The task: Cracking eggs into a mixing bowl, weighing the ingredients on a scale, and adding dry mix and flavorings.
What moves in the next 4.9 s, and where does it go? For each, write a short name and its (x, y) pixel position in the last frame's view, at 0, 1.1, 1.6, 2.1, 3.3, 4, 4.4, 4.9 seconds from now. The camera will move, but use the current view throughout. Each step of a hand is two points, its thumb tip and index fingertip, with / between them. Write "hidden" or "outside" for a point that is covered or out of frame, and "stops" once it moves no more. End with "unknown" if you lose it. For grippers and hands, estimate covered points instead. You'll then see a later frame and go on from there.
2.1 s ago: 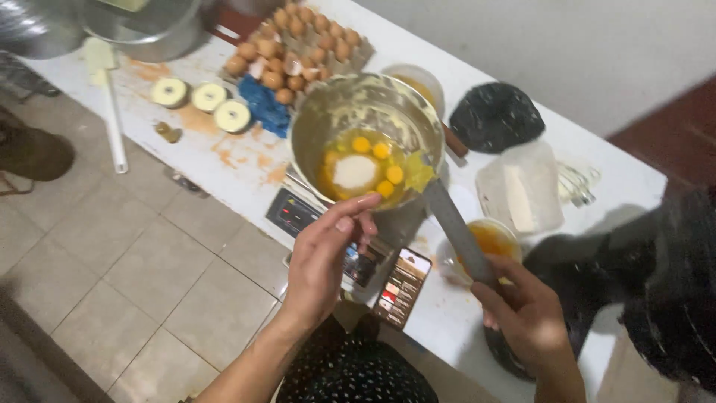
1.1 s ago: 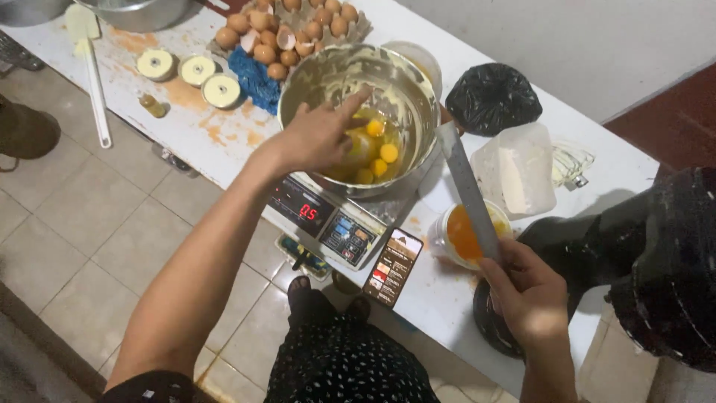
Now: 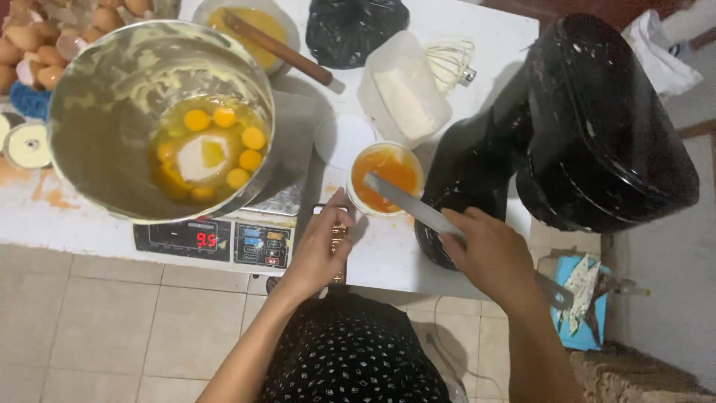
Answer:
long metal palette knife: (461, 235) (442, 231) (320, 198) (301, 148) (463, 234) (472, 206) (453, 219) (479, 217)
left hand: (347, 245)/(350, 229) (325, 207)/(336, 190) (127, 168)/(36, 76) (63, 190)/outside (274, 284)/(294, 257) (312, 300)/(331, 276) (272, 278)/(290, 251) (289, 270)/(288, 270)
right hand: (443, 236)/(442, 213) (440, 248)/(434, 223) (320, 212)/(309, 177) (268, 152)/(263, 123) (444, 233)/(443, 213) (435, 207)/(429, 188) (453, 239)/(448, 203) (456, 221)/(455, 192)

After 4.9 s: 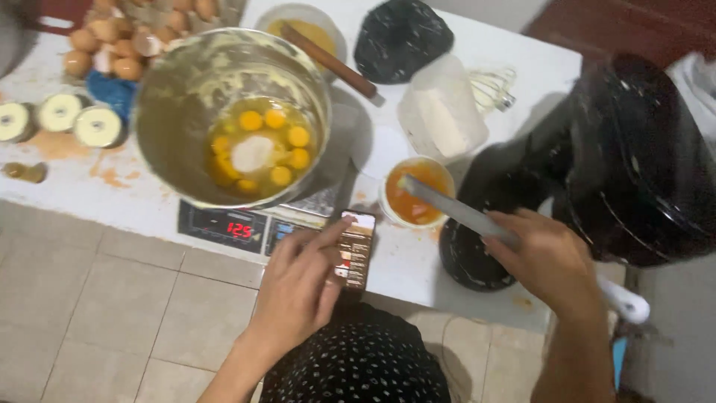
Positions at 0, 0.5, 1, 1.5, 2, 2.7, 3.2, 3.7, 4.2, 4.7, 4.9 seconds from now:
long metal palette knife: (515, 241) (502, 229) (462, 243) (357, 226) (326, 222) (359, 235) (263, 271) (274, 255) (425, 222) (486, 270) (478, 279)
left hand: (333, 269)/(332, 270) (327, 263)/(328, 267) (323, 230)/(345, 218) (202, 177)/(226, 162) (209, 201)/(184, 149) (201, 148)/(106, 78) (100, 201)/(135, 88) (225, 175)/(169, 101) (221, 147)/(208, 62) (381, 237)/(389, 207) (378, 192)/(377, 186)
right hand: (491, 243)/(492, 214) (471, 228)/(460, 217) (471, 256)/(474, 224) (405, 203)/(404, 175) (392, 192)/(375, 178) (399, 210)/(397, 183) (345, 222)/(338, 188) (367, 199)/(352, 172) (448, 229)/(447, 202) (471, 291)/(484, 262) (464, 296)/(471, 269)

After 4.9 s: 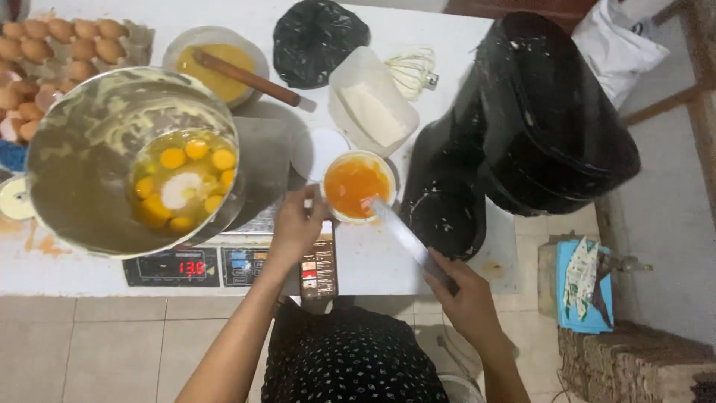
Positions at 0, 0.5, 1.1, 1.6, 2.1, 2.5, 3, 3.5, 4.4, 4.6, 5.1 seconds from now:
long metal palette knife: (425, 260) (507, 255) (486, 273) stops
white tub of orange gel: (358, 186) (352, 187) (370, 177) (382, 186) (381, 186) (381, 186) (389, 183) stops
round white lid: (320, 153) (320, 153) (320, 153) (321, 154) (335, 147) (378, 192) (389, 177) (374, 172) (381, 168) stops
left hand: (321, 196)/(321, 190) (314, 187)/(310, 191) (333, 220)/(326, 201) (328, 180)/(328, 180) (337, 176)/(326, 158) (362, 176)/(353, 167) (375, 155)/(358, 133) (222, 331)/(235, 305) (75, 305)/(116, 283) (73, 302)/(115, 281) (25, 315)/(68, 281)
right hand: (427, 278)/(430, 249) (502, 274)/(516, 261) (414, 214)/(411, 215) (403, 199)/(407, 206) (429, 242)/(428, 237) (414, 213)/(422, 203) (400, 183)/(413, 184) (383, 164)/(401, 129) (351, 129)/(391, 115) (350, 127)/(387, 115) (358, 142)/(402, 131)

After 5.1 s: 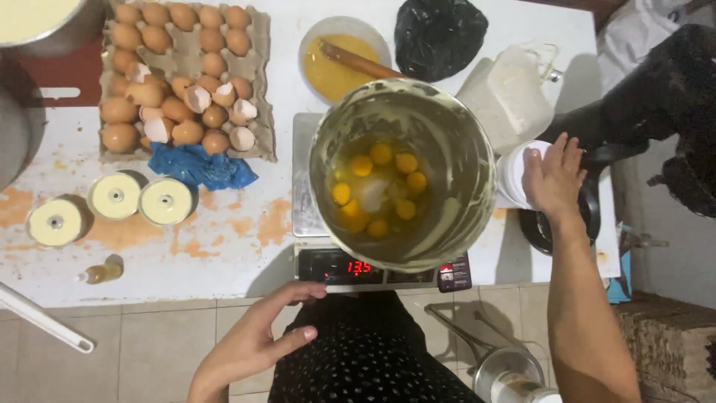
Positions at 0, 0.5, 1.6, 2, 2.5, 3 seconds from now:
yellow plastic container: hidden hidden hidden (351, 285) (336, 271) (344, 358)
left hand: (314, 328)/(326, 293) (307, 325)/(310, 304) (290, 387)/(283, 384) outside unknown
right hand: (536, 150)/(565, 136) (510, 259)/(510, 244) (489, 367)/(486, 348) (400, 341)/(395, 332) (355, 264)/(359, 275) (372, 348)/(372, 354)

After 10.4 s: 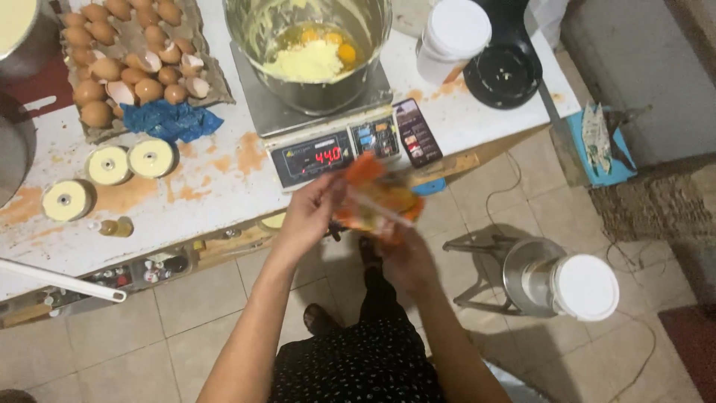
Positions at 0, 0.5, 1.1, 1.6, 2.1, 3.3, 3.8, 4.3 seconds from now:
orange pouch of white powder: (375, 201) (485, 83) outside outside outside outside outside outside
left hand: (344, 182)/(357, 176) (387, 179)/(388, 153) (376, 204)/(371, 190) (370, 203)/(364, 188) (351, 212)/(346, 197) stops
right hand: (400, 220)/(389, 222) (521, 93)/(503, 93) outside outside outside outside outside outside

